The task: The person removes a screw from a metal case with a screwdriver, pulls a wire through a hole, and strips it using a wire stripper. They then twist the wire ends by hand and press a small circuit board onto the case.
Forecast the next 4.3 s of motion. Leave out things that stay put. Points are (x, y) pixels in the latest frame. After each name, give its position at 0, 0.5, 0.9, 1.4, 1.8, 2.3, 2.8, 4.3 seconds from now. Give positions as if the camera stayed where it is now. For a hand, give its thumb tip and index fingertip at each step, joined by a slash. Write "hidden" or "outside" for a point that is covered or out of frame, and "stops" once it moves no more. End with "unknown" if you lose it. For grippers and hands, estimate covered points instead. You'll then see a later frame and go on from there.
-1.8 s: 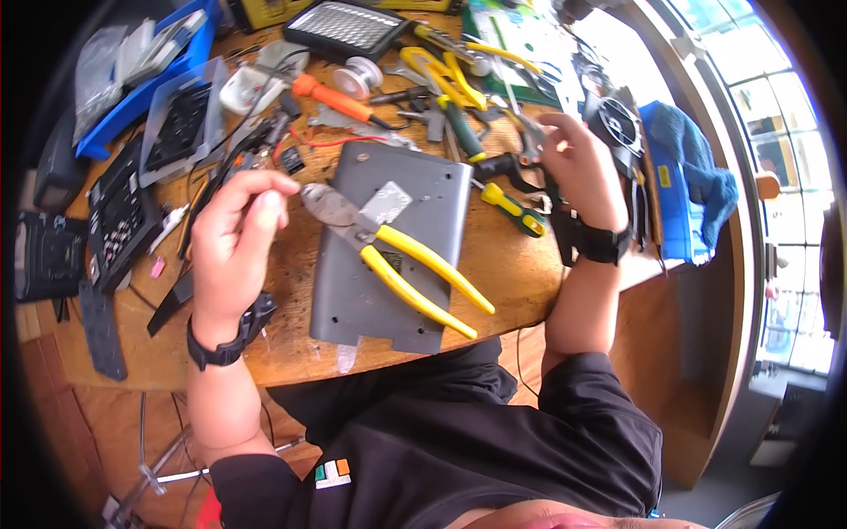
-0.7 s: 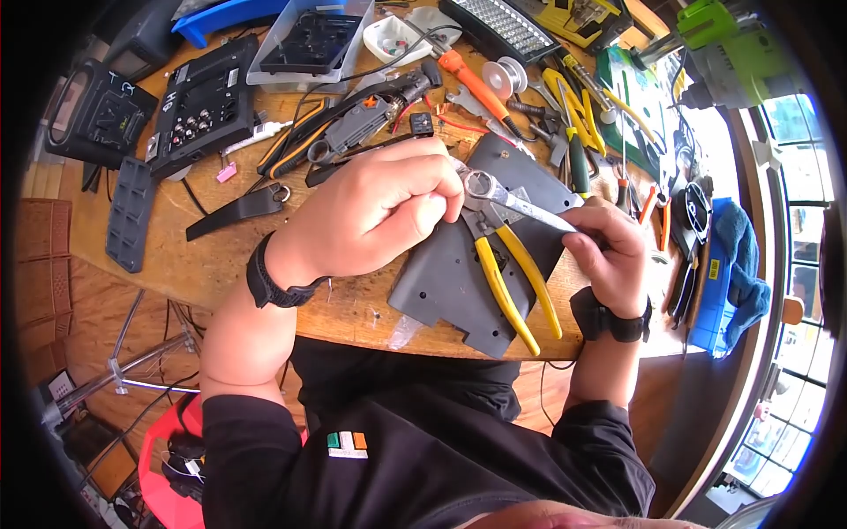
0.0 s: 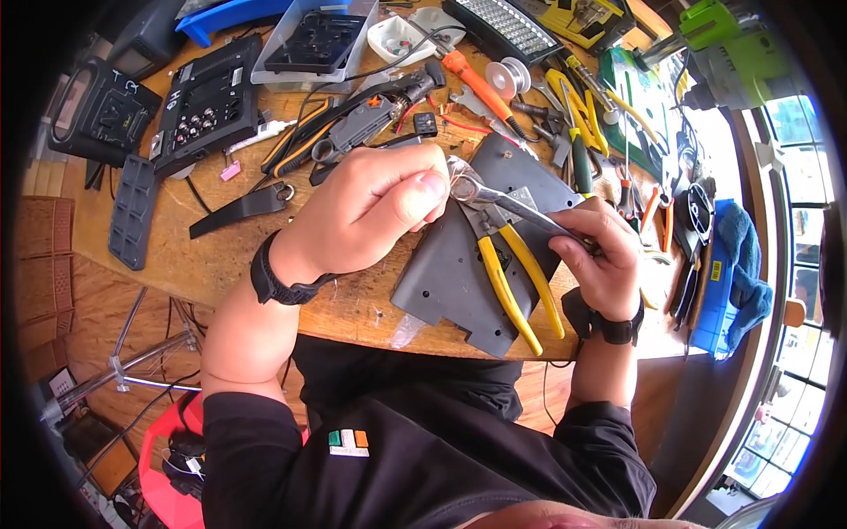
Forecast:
short thin wire: (450, 183) (452, 161) (455, 163) (459, 167) (462, 172) (470, 172) (470, 179) (477, 191)
left hand: (435, 182)/(413, 210) (440, 163)/(434, 169) (445, 162)/(457, 149) (456, 177)/(463, 162) (458, 190)/(472, 163) (459, 188)/(460, 195) (455, 195)/(449, 207) (453, 189)/(459, 190)
right hand: (545, 243)/(552, 218) (550, 234)/(556, 211) (546, 233)/(549, 206) (547, 237)/(545, 209) (548, 236)/(546, 207) (553, 235)/(555, 207) (547, 236)/(552, 201) (552, 229)/(557, 196)

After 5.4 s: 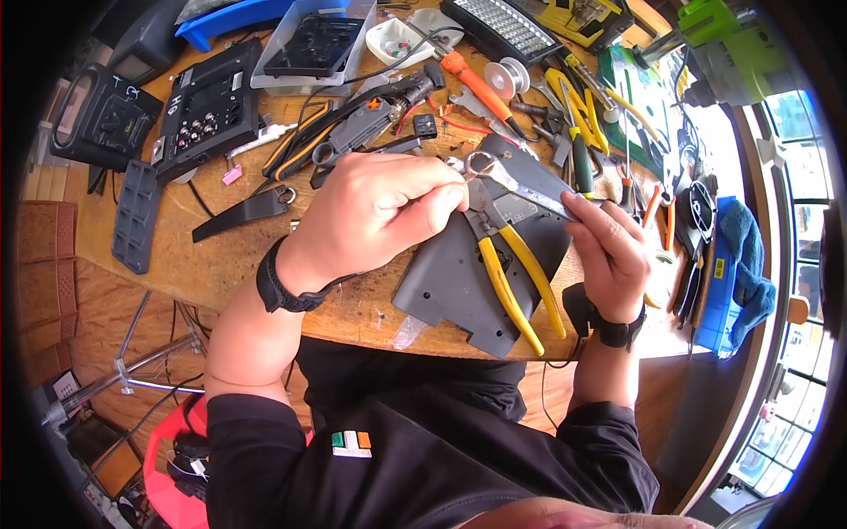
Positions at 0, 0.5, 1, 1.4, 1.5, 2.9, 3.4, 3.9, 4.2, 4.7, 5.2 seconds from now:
silver ring wrench: (547, 202) (611, 162) (608, 160) (641, 158) (643, 159) (625, 184) (644, 175) (633, 189) stops
orange-handled wire stripper: (662, 204) (662, 204) (662, 204) (662, 204) (662, 204) (662, 204) (662, 204) (662, 204) (654, 210) (654, 202) (680, 206)
short thin wire: (470, 194) (465, 196) (461, 169) (457, 163) (453, 161) (454, 169) hidden hidden hidden hidden hidden
left hand: (448, 191)/(449, 198) (446, 179)/(449, 184) (427, 167)/(452, 160) (411, 157)/(439, 154) (413, 156)/(438, 152) (421, 157)/(437, 159) (393, 148)/(411, 142) (402, 121)/(420, 121) (406, 126)/(421, 130) (387, 104)/(417, 115) (385, 101)/(412, 112)
right hand: (562, 225)/(565, 194) (617, 202)/(620, 176) (616, 201)/(623, 174) (647, 183)/(643, 159) (652, 183)/(645, 164) (636, 188)/(636, 184) (646, 188)/(644, 184) (673, 193)/(685, 199) (644, 207)/(668, 210) (641, 207)/(670, 206) (686, 200)/(672, 214)

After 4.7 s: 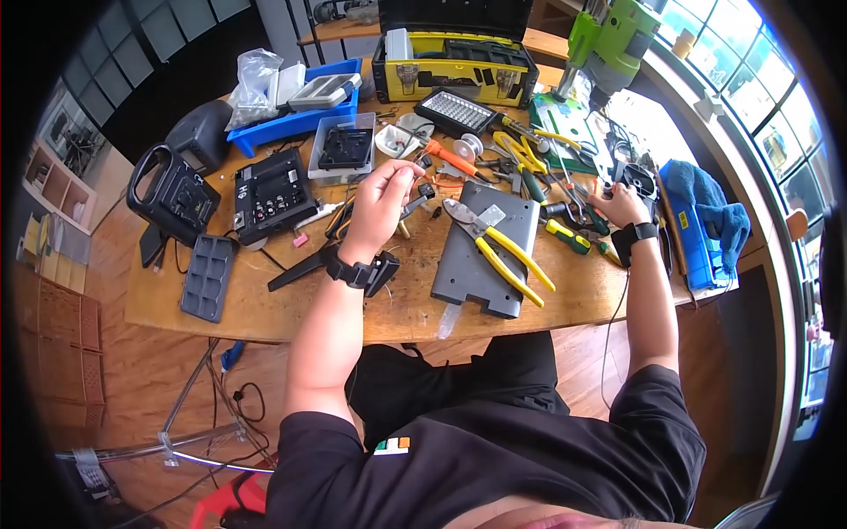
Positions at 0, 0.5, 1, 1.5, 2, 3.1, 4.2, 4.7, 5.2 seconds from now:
orange-handled wire stripper: (600, 193) (617, 185) (556, 154) (499, 170) (485, 168) (481, 172) (475, 184) stops
short thin wire: hidden hidden hidden (435, 181) (453, 198) (458, 208) (443, 208) (422, 194) (432, 200)
left hand: (407, 170)/(422, 175) (405, 170)/(419, 174) (408, 169)/(422, 175) (421, 178)/(430, 185) (444, 196)/(446, 197) (446, 212)/(444, 212) (435, 210)/(425, 215) (419, 199)/(410, 206) (424, 208)/(418, 212)
right hand: (589, 200)/(615, 192) (616, 177)/(616, 195) (610, 169)/(538, 165) (577, 195)/(500, 206) (555, 192)/(480, 208) (543, 201)/(471, 208) (554, 220)/(477, 215) stops

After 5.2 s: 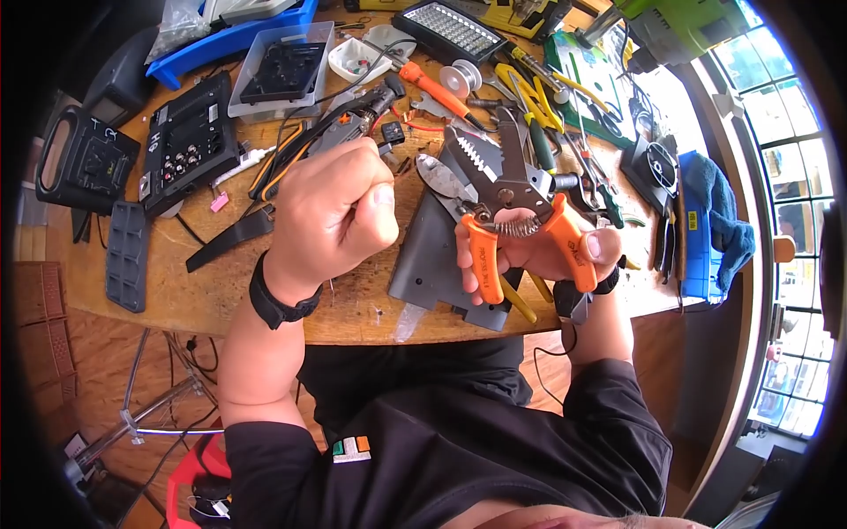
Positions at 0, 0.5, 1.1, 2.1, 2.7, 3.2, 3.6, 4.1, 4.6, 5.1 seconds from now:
orange-handled wire stripper: (512, 201) (508, 204) (505, 204) (502, 198) (496, 184) (505, 182) (509, 191) (565, 162) (595, 138) (659, 136)
short thin wire: (400, 175) (423, 194) (396, 170) (436, 208) (422, 189) (391, 161) (408, 179) hidden hidden hidden
left hand: (383, 188)/(373, 196) (404, 201)/(392, 206) (381, 182)/(366, 195) (408, 218)/(395, 220) (405, 199)/(391, 205) (382, 179)/(370, 189) (392, 190)/(380, 199) (397, 164)/(389, 178) (383, 139)/(384, 149) (368, 129)/(374, 131)
right hand: (596, 247)/(475, 214) (588, 250)/(466, 219) (585, 251)/(465, 217) (581, 239)/(458, 213) (555, 236)/(462, 216) (555, 240)/(468, 205) (563, 247)/(474, 198) (614, 229)/(516, 154) (618, 203)/(542, 130) (664, 189)/(634, 116)

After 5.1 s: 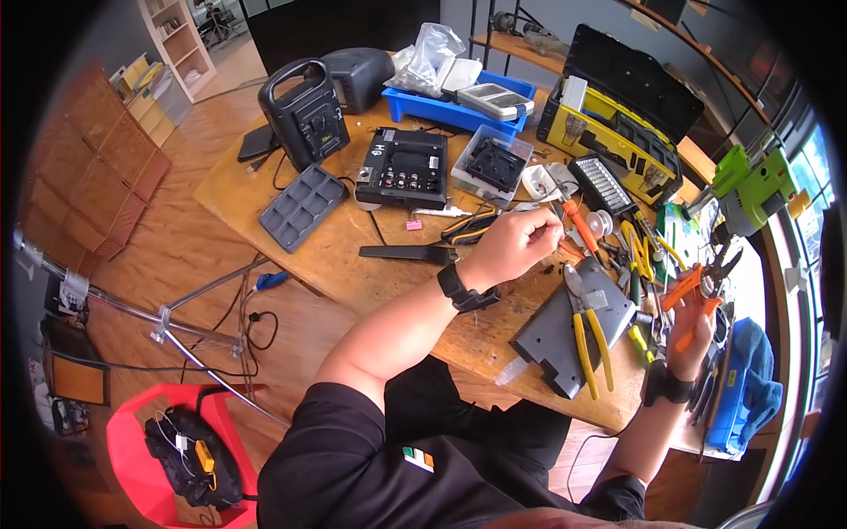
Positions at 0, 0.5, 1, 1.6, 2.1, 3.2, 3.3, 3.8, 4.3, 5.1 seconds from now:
orange-handled wire stripper: (705, 283) (690, 344) (684, 332) (689, 345) hidden hidden hidden hidden hidden hidden
short thin wire: hidden hidden (617, 276) (666, 306) (646, 258) (649, 226) (658, 203) (666, 248) (667, 244) (658, 242)
left hand: (557, 233)/(557, 236) (555, 231)/(551, 239) (605, 281)/(593, 279) (655, 305)/(647, 300) (629, 268)/(622, 259) (643, 226)/(636, 228) (650, 214)/(643, 217) (657, 243)/(652, 239) stops
right hand: (701, 316)/(695, 270) (678, 361)/(698, 342) (677, 343)/(693, 331) (703, 324)/(715, 315) (656, 268)/(658, 248) (694, 255)/(697, 253) (690, 258)/(693, 255) (678, 254)/(684, 249) (679, 253)/(685, 248) (688, 248)/(695, 230)

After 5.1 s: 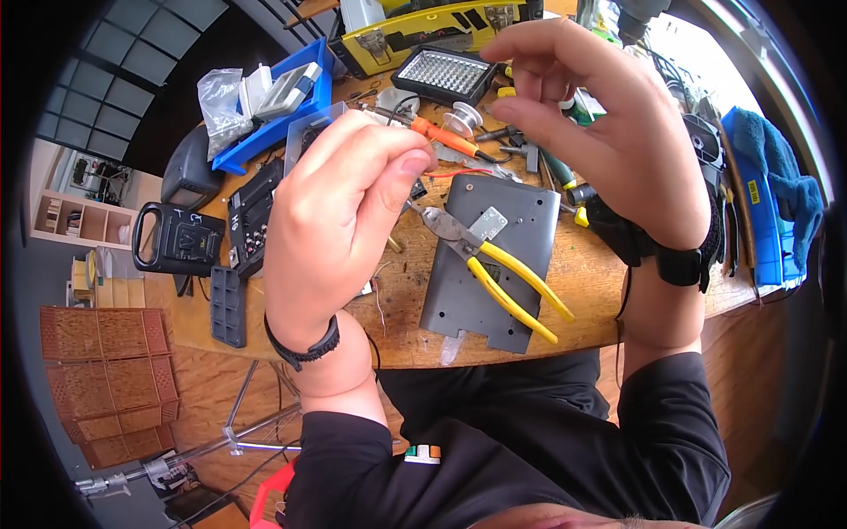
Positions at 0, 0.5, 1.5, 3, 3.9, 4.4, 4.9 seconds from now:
short thin wire: (435, 148) (429, 115) (371, 112) (348, 107) (441, 96) hidden hidden
left hand: (418, 153)/(412, 151) (408, 147)/(405, 146) (319, 105)/(339, 100) (291, 105)/(322, 88) (386, 102)/(406, 94) (409, 109)/(422, 96) (396, 113)/(406, 109)
right hand: (508, 107)/(496, 69) (509, 118)/(505, 103) (553, 45)/(554, 41) (519, 64)/(514, 50) (486, 98)/(480, 96) (754, 94)/(702, 70) (795, 239)/(774, 216)

